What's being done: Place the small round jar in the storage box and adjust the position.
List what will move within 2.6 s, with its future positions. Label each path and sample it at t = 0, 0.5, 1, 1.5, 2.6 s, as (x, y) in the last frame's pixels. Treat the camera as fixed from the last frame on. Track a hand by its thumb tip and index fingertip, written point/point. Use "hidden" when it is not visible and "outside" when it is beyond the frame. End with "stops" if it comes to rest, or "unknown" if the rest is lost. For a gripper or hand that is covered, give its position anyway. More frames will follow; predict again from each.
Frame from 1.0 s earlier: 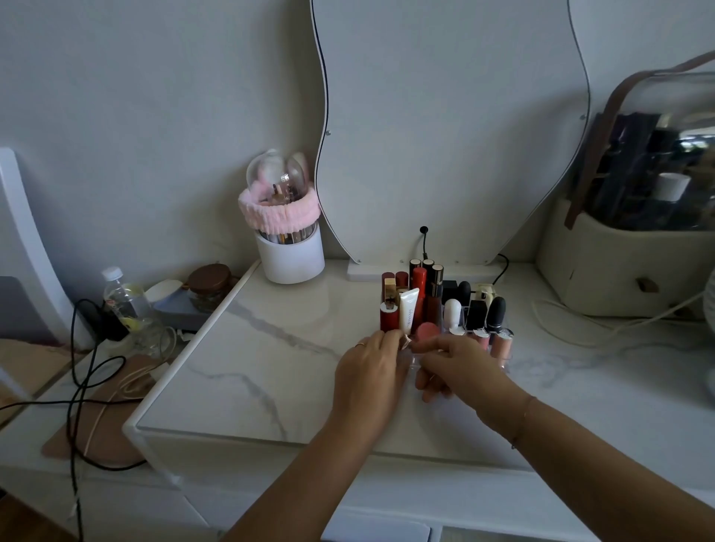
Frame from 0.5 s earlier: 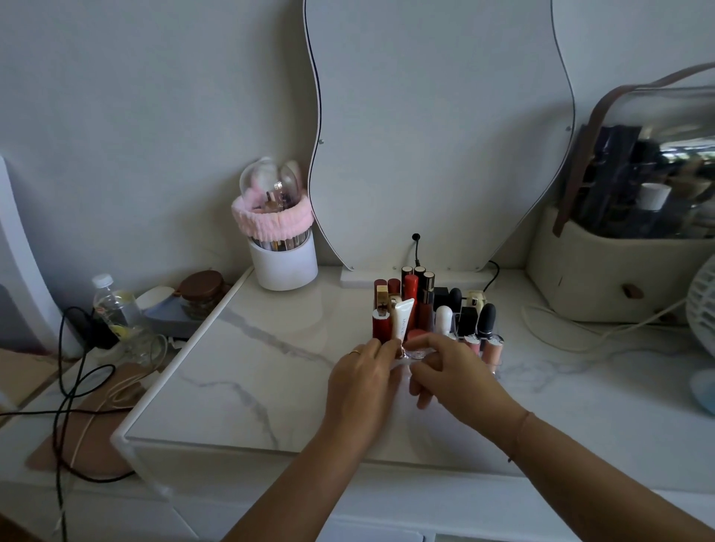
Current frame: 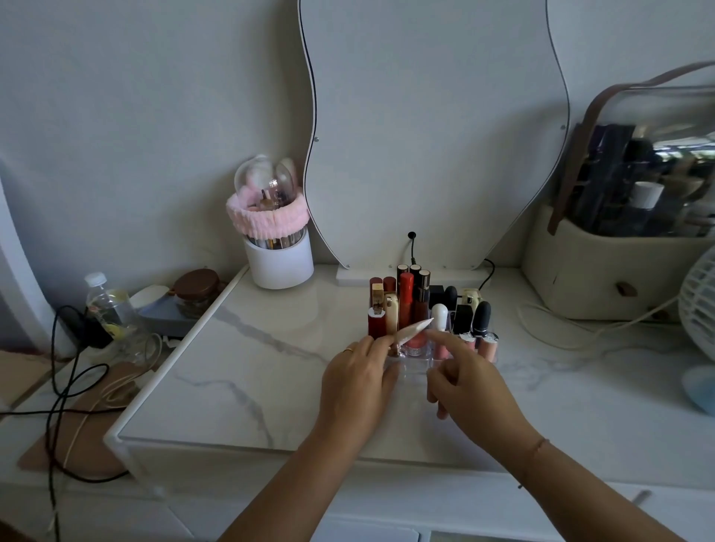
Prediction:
small white cosmetic tube: (410, 332) (393, 325) (397, 318) stops
left hand: (400, 361)/(393, 339) (397, 325)/(383, 310) (401, 291)/(396, 289) (400, 287)/(392, 289) (383, 343)/(359, 322)
right hand: (432, 367)/(416, 335) (395, 340)/(386, 313) (426, 349)/(421, 314) (422, 351)/(418, 316) (497, 324)/(502, 308)

